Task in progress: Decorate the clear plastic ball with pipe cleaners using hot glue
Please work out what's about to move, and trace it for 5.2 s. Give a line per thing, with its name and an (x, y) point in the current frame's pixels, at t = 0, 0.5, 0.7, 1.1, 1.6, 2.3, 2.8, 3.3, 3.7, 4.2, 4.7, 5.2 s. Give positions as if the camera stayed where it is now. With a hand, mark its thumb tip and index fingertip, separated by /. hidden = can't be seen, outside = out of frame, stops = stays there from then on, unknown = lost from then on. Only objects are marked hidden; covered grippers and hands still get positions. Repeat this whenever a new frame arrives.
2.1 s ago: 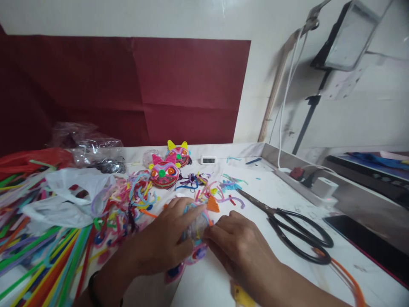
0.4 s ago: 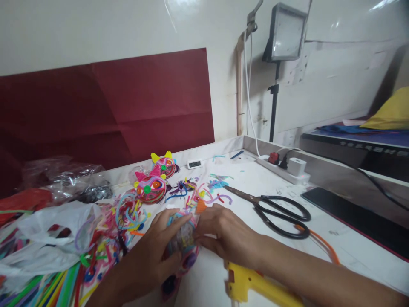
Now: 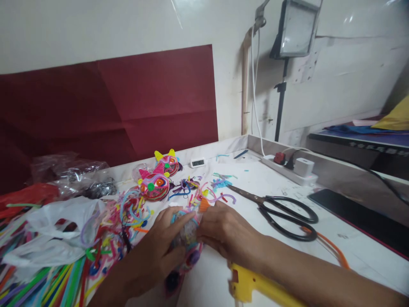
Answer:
clear plastic ball decorated with pipe cleaners: (187, 235) (187, 234) (188, 234) (183, 232) (180, 230) (181, 235) (178, 238) (177, 238) (179, 237) (179, 236) (180, 238) (181, 239)
left hand: (184, 245)/(198, 215) (187, 247)/(198, 214) (185, 247)/(199, 214) (178, 244)/(191, 212) (181, 243)/(189, 212) (182, 256)/(183, 206) (183, 256)/(186, 204) (183, 258)/(186, 206) (184, 258)/(188, 207) (184, 256)/(187, 206) (185, 253)/(190, 208) (188, 258)/(190, 208)
right hand: (198, 237)/(201, 244) (199, 234)/(204, 246) (200, 236)/(202, 244) (204, 225)/(201, 230) (191, 231)/(198, 235) (204, 228)/(202, 236) (190, 243)/(193, 251) (190, 239)/(191, 249) (194, 235)/(196, 248) (194, 233)/(197, 246) (198, 235)/(198, 247) (201, 233)/(199, 242)

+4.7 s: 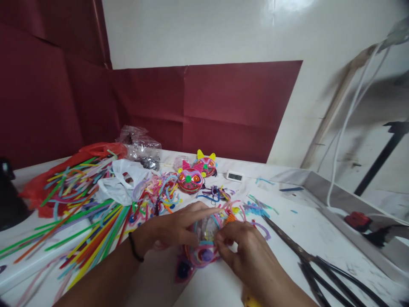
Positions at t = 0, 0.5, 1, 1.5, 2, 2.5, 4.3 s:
left hand: (209, 250)/(223, 213) (209, 255)/(222, 213) (210, 257)/(223, 225) (207, 254)/(223, 222) (208, 255)/(224, 222) (211, 255)/(224, 222) (199, 246)/(222, 218)

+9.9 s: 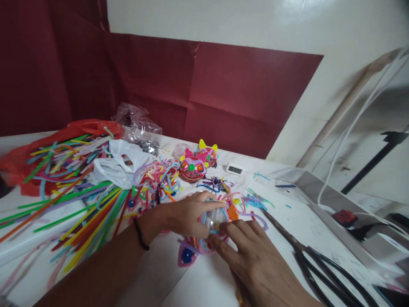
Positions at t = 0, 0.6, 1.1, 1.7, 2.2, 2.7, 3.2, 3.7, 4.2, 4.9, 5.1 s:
clear plastic ball decorated with pipe cleaners: (213, 225) (212, 224) (212, 224) (210, 224) (210, 223) (210, 221) (211, 219) (210, 216) stops
left hand: (202, 235)/(225, 206) (197, 240)/(224, 207) (200, 242)/(226, 206) (200, 239)/(224, 204) (202, 241)/(224, 203) (202, 243)/(223, 202) (201, 244)/(216, 199) (192, 232)/(207, 189) (192, 233)/(208, 190) (202, 242)/(209, 191) (207, 244)/(209, 190)
right hand: (216, 252)/(208, 240) (216, 254)/(208, 239) (214, 256)/(208, 242) (216, 260)/(209, 244) (214, 256)/(208, 241) (215, 248)/(208, 237) (235, 245)/(223, 237) (242, 235)/(221, 208) (233, 235)/(214, 204) (220, 233)/(213, 203) (218, 233)/(211, 205)

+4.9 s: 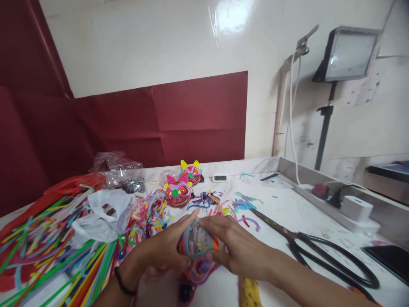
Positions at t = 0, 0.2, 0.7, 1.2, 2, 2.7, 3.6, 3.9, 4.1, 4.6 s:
left hand: (196, 273)/(196, 213) (198, 275)/(196, 212) (198, 271)/(198, 211) (198, 273)/(197, 207) (192, 273)/(195, 206) (190, 270)/(196, 213) (190, 268)/(201, 221) (189, 263)/(203, 221) (190, 253)/(203, 220) (196, 254)/(208, 231)

